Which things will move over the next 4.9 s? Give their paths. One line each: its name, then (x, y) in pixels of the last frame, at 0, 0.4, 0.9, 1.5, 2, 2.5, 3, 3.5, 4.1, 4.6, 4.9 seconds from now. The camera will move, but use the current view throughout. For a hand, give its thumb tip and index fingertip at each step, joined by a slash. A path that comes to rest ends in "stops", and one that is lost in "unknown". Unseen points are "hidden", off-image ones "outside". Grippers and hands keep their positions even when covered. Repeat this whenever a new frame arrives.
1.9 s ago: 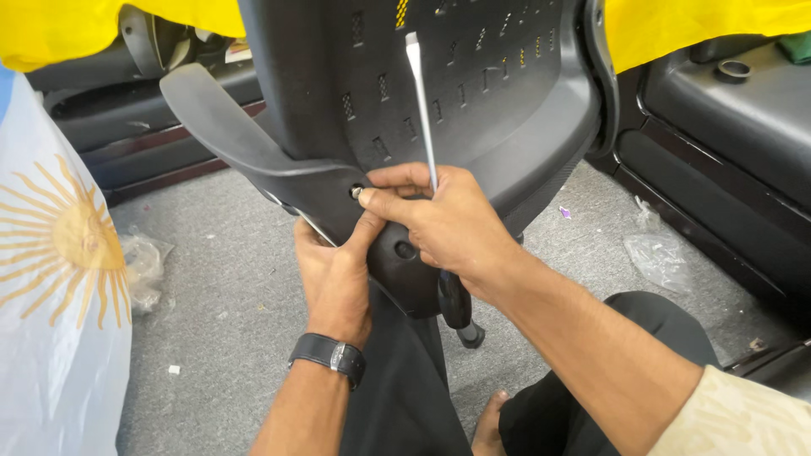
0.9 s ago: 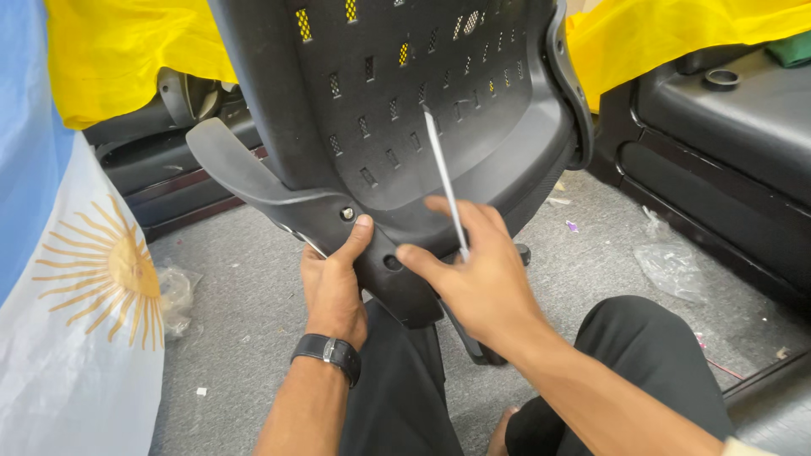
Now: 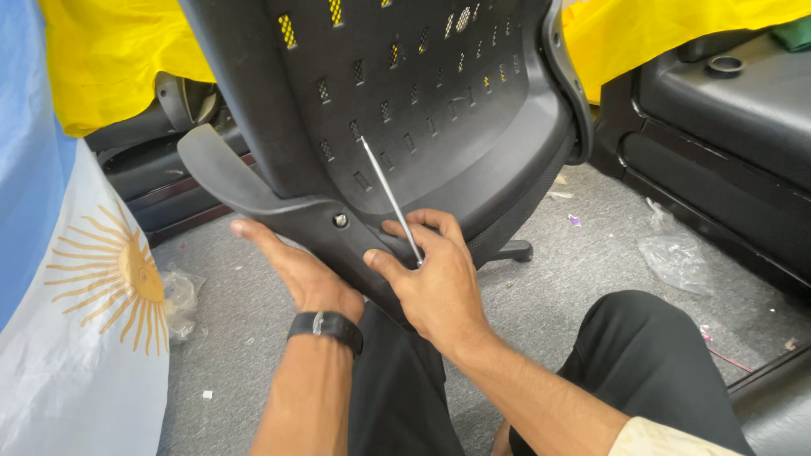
black-handled screwdriver: (419, 261) (427, 247) (480, 328) (488, 331) (488, 335) (470, 297) (459, 278) (456, 282) (451, 277) (446, 281) (445, 273)
left hand: (236, 220)/(285, 212) (240, 219)/(291, 202) (245, 216)/(299, 205) (244, 217)/(299, 209) (235, 211)/(299, 220) (239, 203)/(317, 223) (240, 207)/(319, 218) (239, 207)/(318, 221) (240, 207)/(316, 220) (240, 208)/(314, 219) (244, 209)/(315, 213)
right hand: (368, 256)/(391, 228) (420, 241)/(405, 219) (468, 294)/(448, 298) (493, 340)/(481, 314) (503, 355)/(501, 333) (483, 326)/(493, 288) (474, 307)/(482, 273) (472, 307)/(481, 274) (466, 304)/(474, 271) (457, 291)/(470, 297) (471, 311)/(474, 275)

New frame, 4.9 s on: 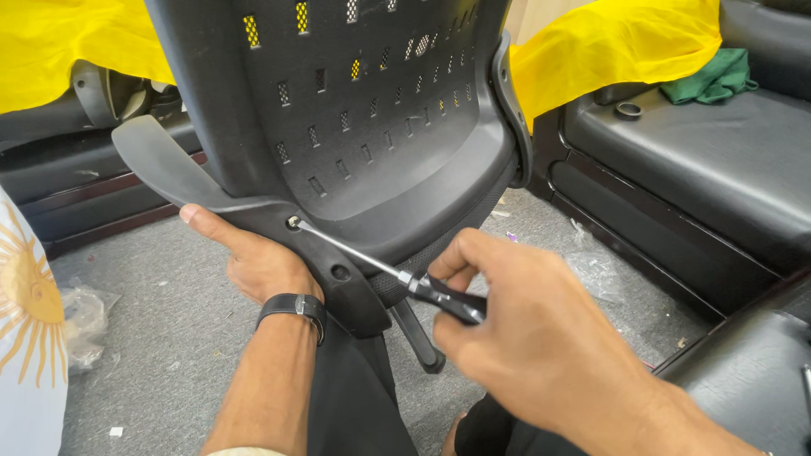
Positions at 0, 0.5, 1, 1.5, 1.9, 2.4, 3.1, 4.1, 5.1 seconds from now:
black-handled screwdriver: (411, 280) (420, 273) (416, 273) (414, 273) (407, 275) (420, 257) (421, 267) (422, 274) (425, 275)
left hand: (187, 208)/(265, 218) (192, 213)/(270, 219) (197, 210)/(270, 213) (198, 210)/(275, 216) (191, 209)/(274, 215) (203, 212)/(283, 220) (202, 212)/(282, 215) (227, 215)/(287, 200) (254, 211)/(293, 203)
right hand: (436, 317)/(438, 282) (447, 312)/(445, 272) (440, 310)/(440, 267) (440, 332)/(451, 289) (405, 281)/(443, 292) (454, 291)/(460, 258) (438, 296)/(447, 261) (440, 291)/(457, 299) (441, 302)/(460, 280)

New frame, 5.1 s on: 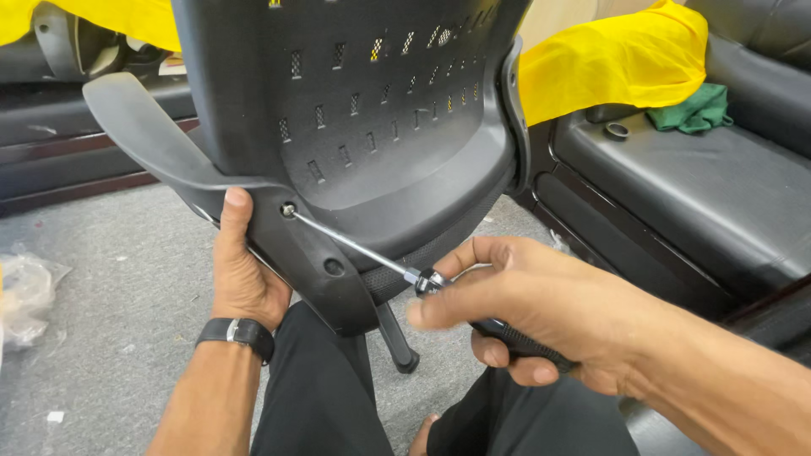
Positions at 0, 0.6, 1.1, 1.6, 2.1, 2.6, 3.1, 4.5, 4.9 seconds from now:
black-handled screwdriver: (417, 279) (404, 290) (413, 280) (423, 262) (408, 280) (398, 291) (412, 278) (409, 279) (400, 284)
right hand: (434, 309)/(451, 287) (427, 280)/(440, 323) (425, 300)/(447, 307) (444, 300)/(450, 259) (427, 284)/(444, 306) (416, 290)/(407, 324) (422, 288)/(436, 277) (421, 307)/(443, 304) (410, 328)/(420, 327)

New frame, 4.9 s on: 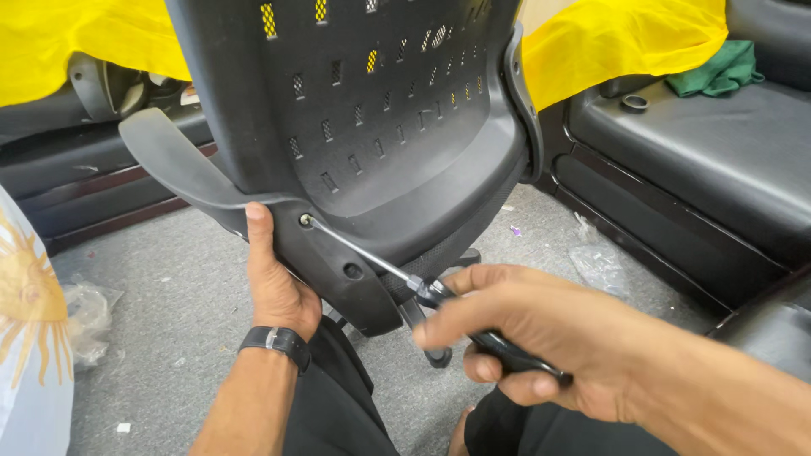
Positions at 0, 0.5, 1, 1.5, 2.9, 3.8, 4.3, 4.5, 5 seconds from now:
black-handled screwdriver: (421, 286) (434, 269) (431, 279) (431, 274) (426, 281) (424, 277) (432, 275) (433, 276) (419, 286)
right hand: (434, 328)/(445, 326) (438, 293)/(453, 261) (448, 315)/(456, 287) (436, 284)/(446, 306) (438, 287)/(463, 322) (448, 281)/(462, 305) (450, 279)/(470, 299) (450, 316)/(470, 290) (423, 271)/(425, 315)

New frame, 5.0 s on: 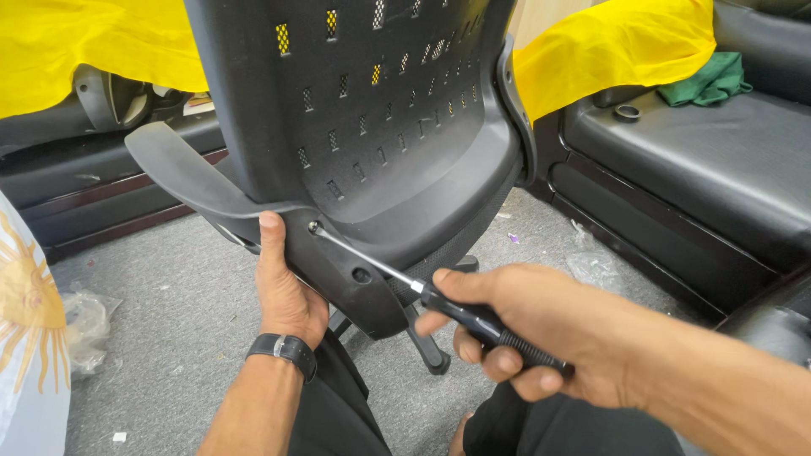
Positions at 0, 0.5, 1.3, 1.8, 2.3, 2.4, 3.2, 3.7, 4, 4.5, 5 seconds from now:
black-handled screwdriver: (423, 290) (439, 273) (434, 290) (438, 279) (435, 275) (436, 272) (431, 277) (437, 280) (428, 277) (438, 267) (429, 282)
right hand: (428, 275)/(429, 319) (433, 276)/(467, 285) (442, 291)/(466, 328) (442, 285)/(472, 299) (440, 297)/(459, 267) (439, 282)/(466, 286) (450, 287)/(474, 317) (450, 306)/(467, 280) (436, 262)/(431, 310) (451, 291)/(472, 276) (443, 318)/(452, 296)

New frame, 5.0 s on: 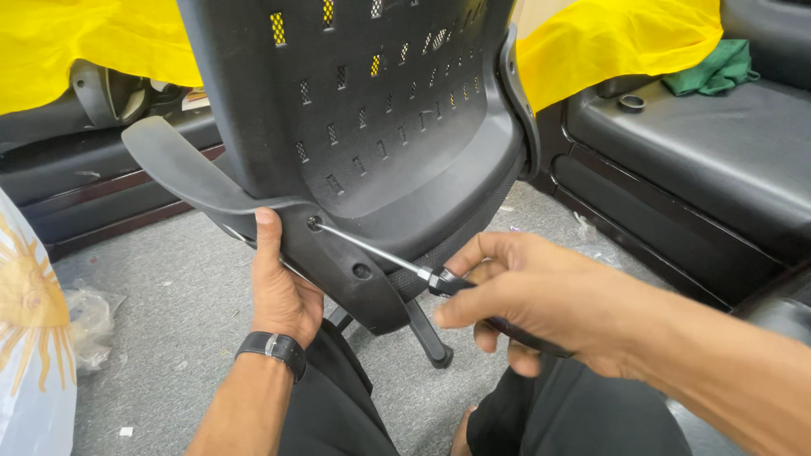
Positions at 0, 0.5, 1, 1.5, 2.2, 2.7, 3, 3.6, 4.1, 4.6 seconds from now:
left hand: (260, 212)/(307, 211) (262, 210)/(312, 212) (258, 213)/(309, 212) (253, 211)/(304, 211) (256, 211)/(308, 212) (267, 215)/(284, 206) (260, 211)/(281, 204) (259, 210)/(288, 211) stops
right hand: (445, 314)/(454, 291) (434, 271)/(441, 308) (450, 293)/(464, 265) (440, 329)/(444, 297) (452, 259)/(465, 314) (463, 302)/(466, 274) (455, 302)/(454, 277) (457, 309)/(457, 282) (457, 315)/(455, 284) (449, 280)/(446, 298)

